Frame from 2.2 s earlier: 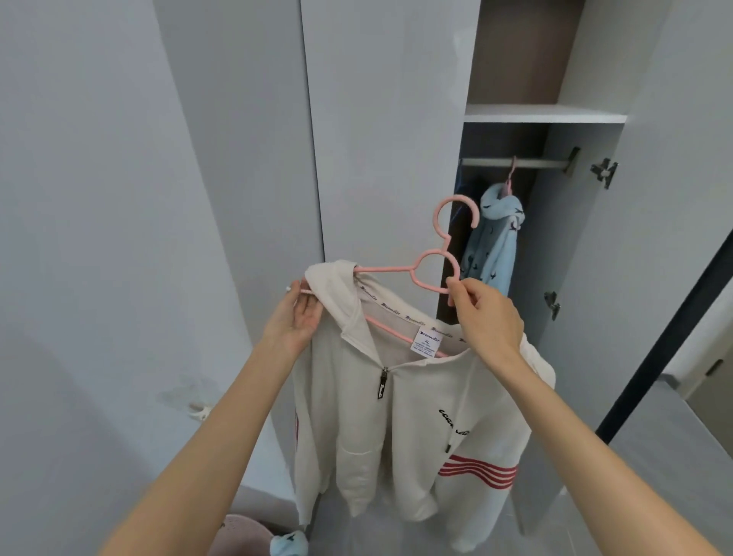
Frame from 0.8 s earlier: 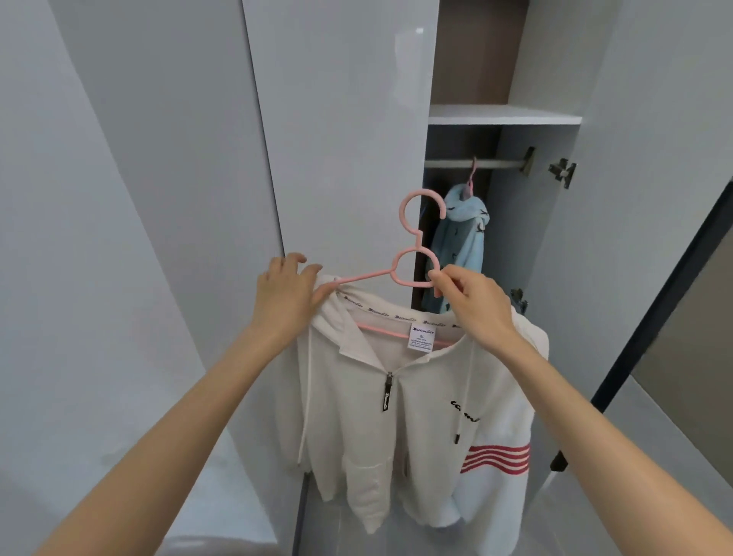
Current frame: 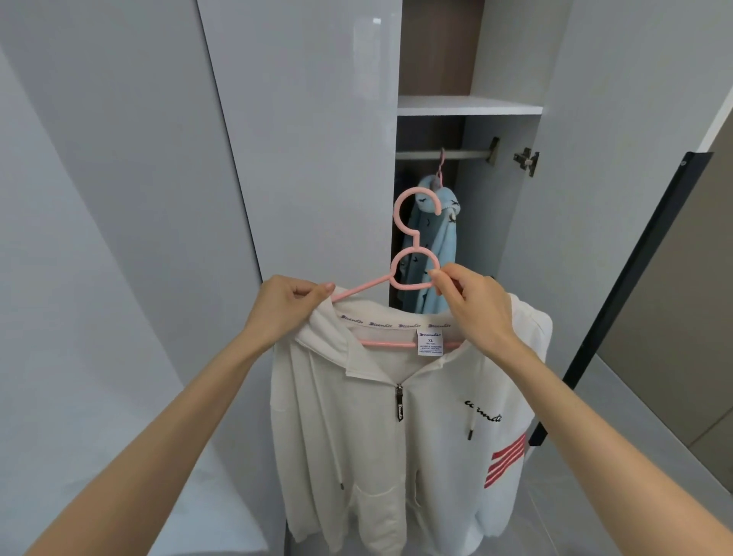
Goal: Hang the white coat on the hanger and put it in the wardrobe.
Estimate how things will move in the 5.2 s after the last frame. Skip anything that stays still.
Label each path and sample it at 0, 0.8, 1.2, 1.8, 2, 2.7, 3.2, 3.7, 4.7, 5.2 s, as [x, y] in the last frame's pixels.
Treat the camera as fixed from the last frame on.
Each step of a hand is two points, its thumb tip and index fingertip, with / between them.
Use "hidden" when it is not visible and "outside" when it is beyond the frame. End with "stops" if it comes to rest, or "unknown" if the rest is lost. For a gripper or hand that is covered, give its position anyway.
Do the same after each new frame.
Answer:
white hooded coat with red stripes: [403, 418] [401, 401] [405, 404] [433, 394] [441, 409] [441, 404] [438, 392] [429, 397] [386, 401] [365, 400]
pink plastic hanger: [413, 268] [410, 264] [422, 271] [435, 277] [446, 293] [452, 280] [467, 269] [431, 285] [393, 279] [362, 282]
left hand: [331, 283]/[318, 309] [373, 274]/[355, 279] [389, 283]/[374, 285] [378, 281]/[365, 292] [397, 303]/[383, 316] [359, 297]/[364, 309] [334, 276]/[335, 300] [410, 291]/[406, 310] [377, 287]/[377, 310] [346, 290]/[348, 314]
right hand: [436, 270]/[438, 294] [433, 274]/[442, 293] [424, 280]/[442, 294] [447, 270]/[450, 283] [460, 285]/[468, 300] [465, 270]/[469, 290] [481, 262]/[481, 285] [465, 269]/[460, 277] [463, 290]/[461, 302] [461, 293]/[460, 297]

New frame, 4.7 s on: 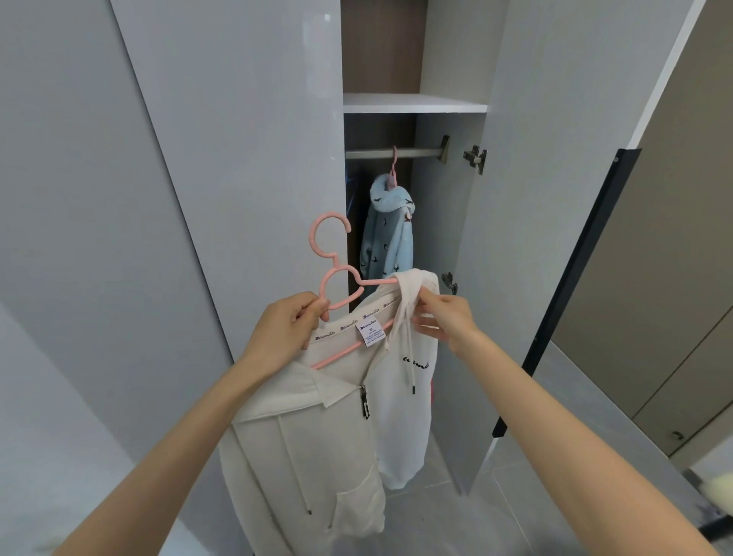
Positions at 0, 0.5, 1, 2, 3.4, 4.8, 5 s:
white hooded coat with red stripes: [341, 418] [319, 420] [312, 424] [322, 417] [399, 333] [367, 300] [363, 290]
pink plastic hanger: [341, 288] [308, 293] [315, 297] [311, 308] [398, 240] [374, 227] [363, 217]
left hand: [324, 297]/[325, 322] [290, 303]/[294, 329] [299, 307]/[300, 333] [293, 318]/[294, 341] [388, 245]/[383, 266] [367, 228]/[360, 245] [356, 220]/[353, 239]
right hand: [417, 293]/[416, 306] [415, 296]/[414, 301] [371, 299]/[398, 279] [419, 303]/[414, 306] [442, 255]/[455, 252] [422, 225]/[427, 226] [414, 207]/[417, 208]

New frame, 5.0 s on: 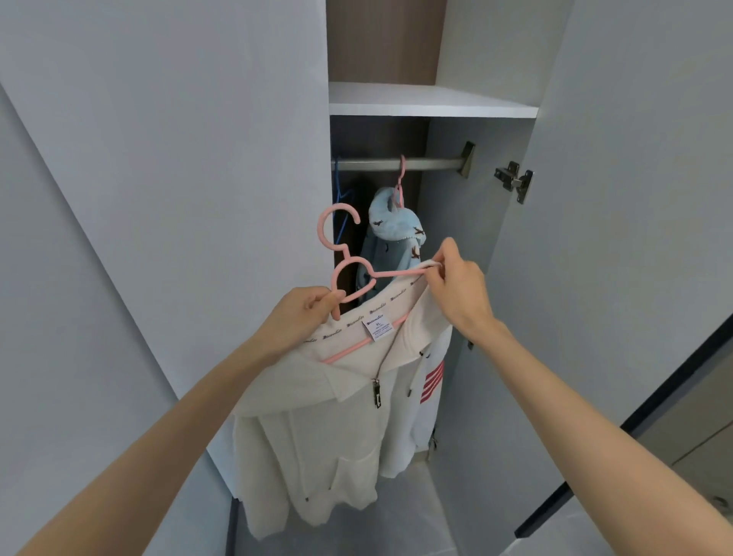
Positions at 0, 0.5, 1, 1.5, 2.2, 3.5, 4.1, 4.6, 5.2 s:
white hooded coat with red stripes: [349, 401] [352, 415] [403, 421] [476, 405] [506, 399] [501, 394] [494, 388] [499, 380] [503, 382]
pink plastic hanger: [354, 280] [364, 288] [438, 295] [488, 268] [551, 246] [540, 250] [538, 248] [530, 241] [528, 236]
left hand: [342, 288]/[336, 320] [371, 314]/[379, 320] [451, 326]/[457, 327] [429, 287]/[440, 290] [484, 323]/[479, 331] [426, 353]/[433, 353] [428, 414]/[437, 376] [445, 332]/[438, 327] [433, 283]/[422, 297]
right hand: [432, 263]/[437, 267] [425, 309]/[424, 309] [442, 367]/[438, 371] [520, 321]/[517, 336] [582, 303]/[574, 321] [584, 298]/[595, 321] [573, 295]/[586, 316] [567, 288]/[581, 312] [567, 281]/[578, 307]

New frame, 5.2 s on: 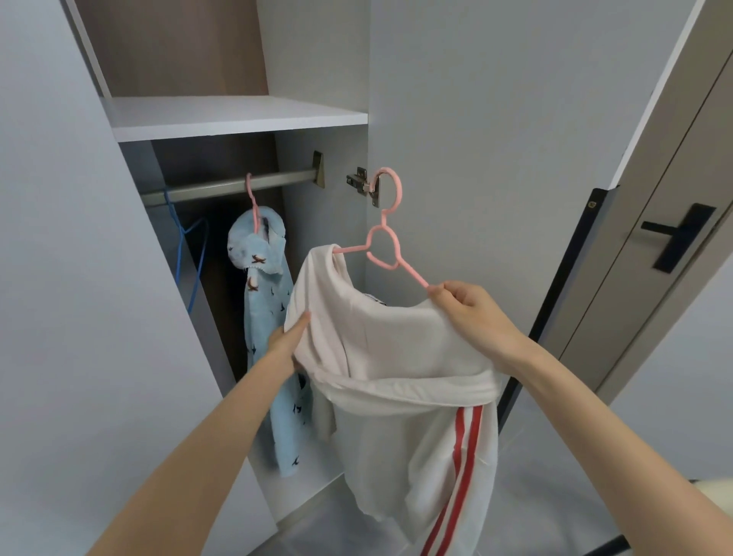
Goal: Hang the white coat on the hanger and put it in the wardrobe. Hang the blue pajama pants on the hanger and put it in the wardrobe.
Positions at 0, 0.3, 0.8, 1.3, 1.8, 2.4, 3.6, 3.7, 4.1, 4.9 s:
white hooded coat with red stripes: [401, 395] [397, 400] [392, 399] [381, 371] [351, 350] [320, 310] [328, 328] [329, 329] [334, 324] [334, 324]
pink plastic hanger: [384, 248] [383, 253] [387, 248] [361, 221] [329, 228] [292, 195] [294, 205] [293, 204] [292, 214] [292, 214]
left hand: [310, 310]/[305, 325] [315, 303]/[306, 304] [311, 319]/[273, 286] [312, 352]/[326, 324] [267, 276]/[249, 240] [260, 231]/[248, 218] [266, 233]/[257, 215] [262, 235]/[254, 218] [262, 300]/[261, 279] outside/[240, 551]
right hand: [429, 284]/[443, 308] [429, 289]/[444, 315] [426, 287]/[436, 309] [391, 267]/[403, 286] [351, 261]/[357, 276] [310, 219]/[310, 228] [311, 240]/[313, 222] [312, 242]/[310, 225] [331, 318]/[323, 306] outside

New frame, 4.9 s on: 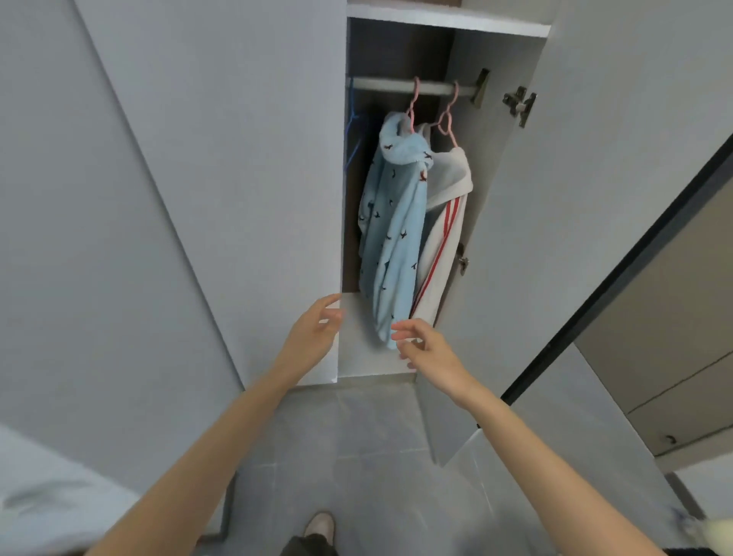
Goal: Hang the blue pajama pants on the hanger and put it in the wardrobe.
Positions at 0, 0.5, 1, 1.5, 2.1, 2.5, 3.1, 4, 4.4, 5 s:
left hand: [337, 312]/[342, 295] outside outside outside outside outside outside outside outside outside
right hand: [398, 340]/[390, 328] [231, 555]/[215, 545] outside outside outside outside outside outside outside outside

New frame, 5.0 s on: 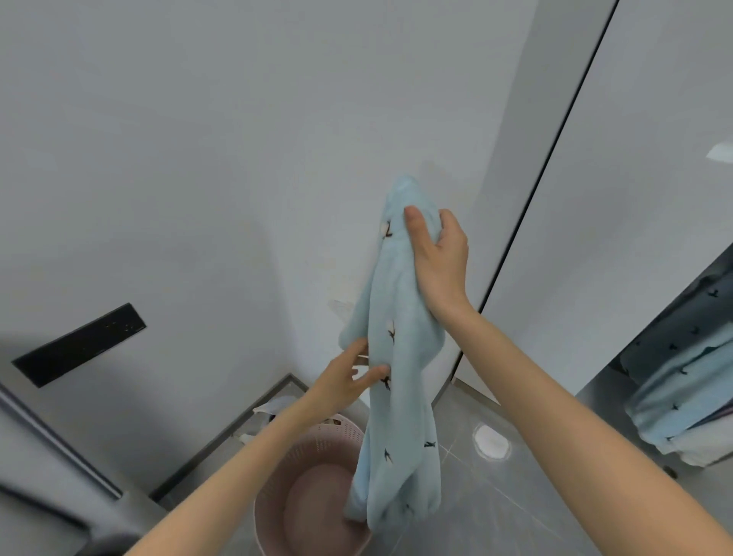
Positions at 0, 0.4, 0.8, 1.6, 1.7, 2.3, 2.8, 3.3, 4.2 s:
blue patterned pajama pants: [399, 361] [396, 365] [358, 387] [410, 370] [413, 358] [355, 384] [365, 366] [415, 378] [395, 430]
left hand: [392, 365]/[387, 346] [360, 339]/[353, 351] [380, 246]/[378, 268] [403, 347]/[394, 290] [405, 347]/[392, 305] [369, 239]/[364, 226] [359, 224]/[350, 210] [403, 352]/[401, 267] [480, 297]/[483, 282]
right hand: [409, 208]/[424, 237] [441, 239]/[464, 237] [387, 301]/[406, 263] [425, 230]/[435, 242] [430, 224]/[440, 235] [416, 276]/[417, 268] [380, 300]/[383, 315] [456, 222]/[453, 257] [435, 355]/[468, 332]

